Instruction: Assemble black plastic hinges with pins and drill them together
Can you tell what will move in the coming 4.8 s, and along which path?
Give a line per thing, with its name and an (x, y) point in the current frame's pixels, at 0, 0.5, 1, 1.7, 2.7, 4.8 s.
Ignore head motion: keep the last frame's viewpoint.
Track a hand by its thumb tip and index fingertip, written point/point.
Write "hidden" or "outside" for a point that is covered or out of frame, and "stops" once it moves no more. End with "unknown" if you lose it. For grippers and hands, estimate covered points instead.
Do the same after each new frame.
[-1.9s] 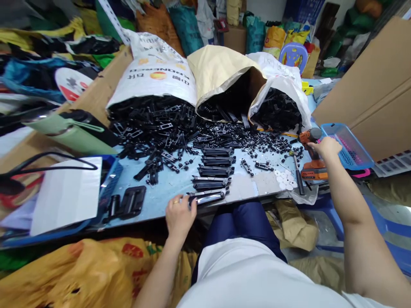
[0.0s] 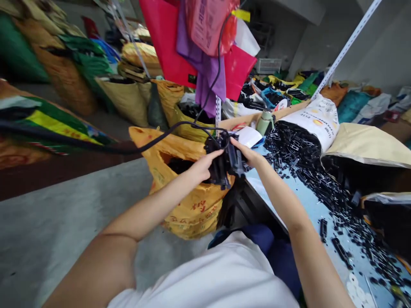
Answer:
bunch of assembled black hinges: (225, 157) (203, 162) hidden hidden hidden hidden
black plastic hinge body: hidden hidden hidden hidden (335, 220) (307, 208)
black slotted hinge link: hidden hidden hidden (285, 226) (287, 219) (282, 214)
left hand: (225, 151)/(228, 154) (241, 183)/(234, 165) (264, 161)/(263, 160) (284, 225)/(287, 225) (286, 219)/(290, 218) (290, 221)/(284, 203)
right hand: (228, 139)/(223, 149) (246, 179)/(243, 177) (318, 239)/(313, 242) unknown

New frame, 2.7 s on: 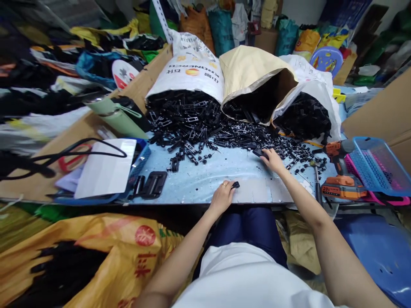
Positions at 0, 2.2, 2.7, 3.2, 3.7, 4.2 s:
black plastic hinge body: (262, 154) (227, 176) (227, 176) (227, 176) (240, 185) (239, 188)
black forked hinge arm: hidden hidden hidden hidden (285, 170) (262, 199)
left hand: (232, 188)/(236, 182) (238, 184)/(225, 173) (239, 189)/(227, 177) (236, 189)/(229, 177) (254, 186)/(254, 178) (257, 194)/(257, 187)

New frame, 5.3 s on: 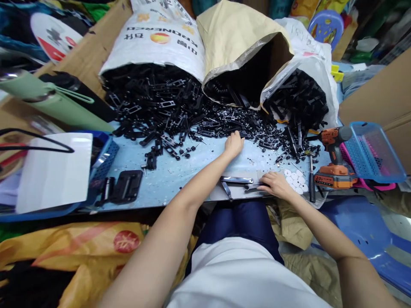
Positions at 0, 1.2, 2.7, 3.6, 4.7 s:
black plastic hinge body: (238, 180) (238, 181) (247, 193) (223, 153) (223, 153)
black plastic hinge body: hidden hidden hidden (238, 127) (239, 172)
black slotted hinge link: hidden hidden hidden (182, 121) (234, 175)
left hand: (241, 139)/(239, 137) (223, 178)/(225, 176) (240, 212)/(246, 179) (184, 124)/(183, 124) (231, 179)/(233, 163)
right hand: (258, 186)/(260, 182) (253, 180)/(249, 182) (238, 169)/(228, 159) (245, 139)/(245, 129) (242, 183)/(236, 163)

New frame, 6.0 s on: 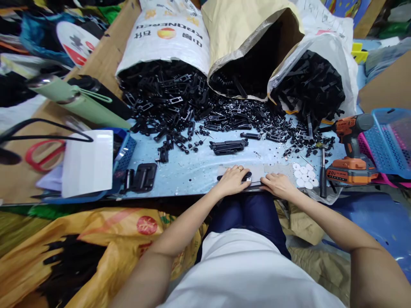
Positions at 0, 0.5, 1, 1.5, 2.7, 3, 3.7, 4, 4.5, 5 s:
black plastic hinge body: (236, 177) (234, 179) (240, 176) (240, 176) (240, 176) (240, 174) (245, 174) (251, 177) (252, 179) (255, 188)
black forked hinge arm: (258, 184) (256, 182) (252, 182) (257, 185) (257, 185) (257, 185) (246, 187) (261, 183) (256, 183) hidden
left hand: (249, 182)/(249, 173) (252, 188)/(245, 177) (225, 157)/(224, 149) (190, 150)/(195, 148) (226, 171)/(221, 171) (226, 171)/(221, 168) (241, 179)/(238, 171) (255, 183)/(252, 173) (254, 186)/(251, 175) (250, 185)/(242, 184)
right hand: (260, 188)/(263, 184) (262, 181)/(261, 180) (264, 182)/(268, 178) (276, 137)/(277, 135) (270, 144)/(266, 144) (258, 172)/(257, 173) (254, 175)/(253, 177) (257, 182)/(253, 173) (260, 184)/(252, 176) (263, 194)/(272, 184)

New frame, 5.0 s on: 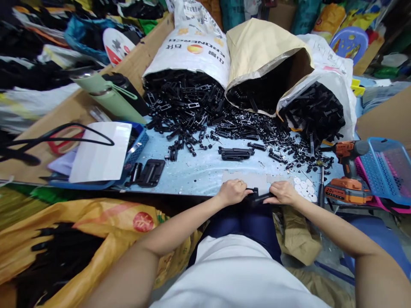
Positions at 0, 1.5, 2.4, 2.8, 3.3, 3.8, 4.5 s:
black plastic hinge body: (257, 198) (234, 154) stops
black plastic hinge body: hidden (254, 106) (258, 173) (268, 185) (251, 178) (249, 175) (248, 187)
black slotted hinge link: hidden hidden (237, 174) (233, 183) (247, 178) hidden hidden
left hand: (253, 194)/(244, 192) (214, 122)/(214, 121) (239, 174)/(241, 169) (236, 175)/(240, 177) (244, 182)/(248, 174) (243, 178)/(247, 164) (247, 193)/(257, 186)
right hand: (265, 204)/(272, 196) (251, 113)/(252, 112) (259, 173)/(261, 160) (270, 189)/(267, 181) (254, 184)/(247, 169) (250, 183)/(248, 165) (302, 140)/(301, 149)

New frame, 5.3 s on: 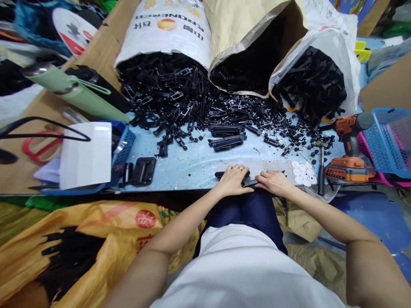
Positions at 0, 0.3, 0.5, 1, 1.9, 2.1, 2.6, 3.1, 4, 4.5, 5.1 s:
black plastic hinge body: (232, 175) (232, 174) (231, 173) (231, 175) (237, 172) (237, 172) (239, 173) (247, 175) (253, 191) (263, 211) (235, 150)
black forked hinge arm: (253, 182) (253, 184) (251, 181) (253, 177) (259, 176) (259, 176) (259, 176) (265, 175) hidden hidden hidden
left hand: (250, 187)/(248, 173) (252, 194)/(247, 174) (252, 189)/(246, 173) (252, 184)/(247, 173) (217, 170)/(221, 170) (216, 170)/(220, 172) (221, 174)/(225, 171) (247, 183)/(246, 168) (246, 183)/(237, 186) (243, 216)/(257, 188) (236, 156)/(235, 142)
right hand: (254, 185)/(258, 180) (253, 187)/(257, 182) (253, 184)/(256, 180) (255, 179)/(257, 176) (273, 132)/(272, 131) (264, 143)/(262, 142) (254, 167)/(252, 169) (255, 178)/(249, 171) (265, 194)/(272, 187) (244, 177)/(239, 166) (258, 94)/(259, 91)

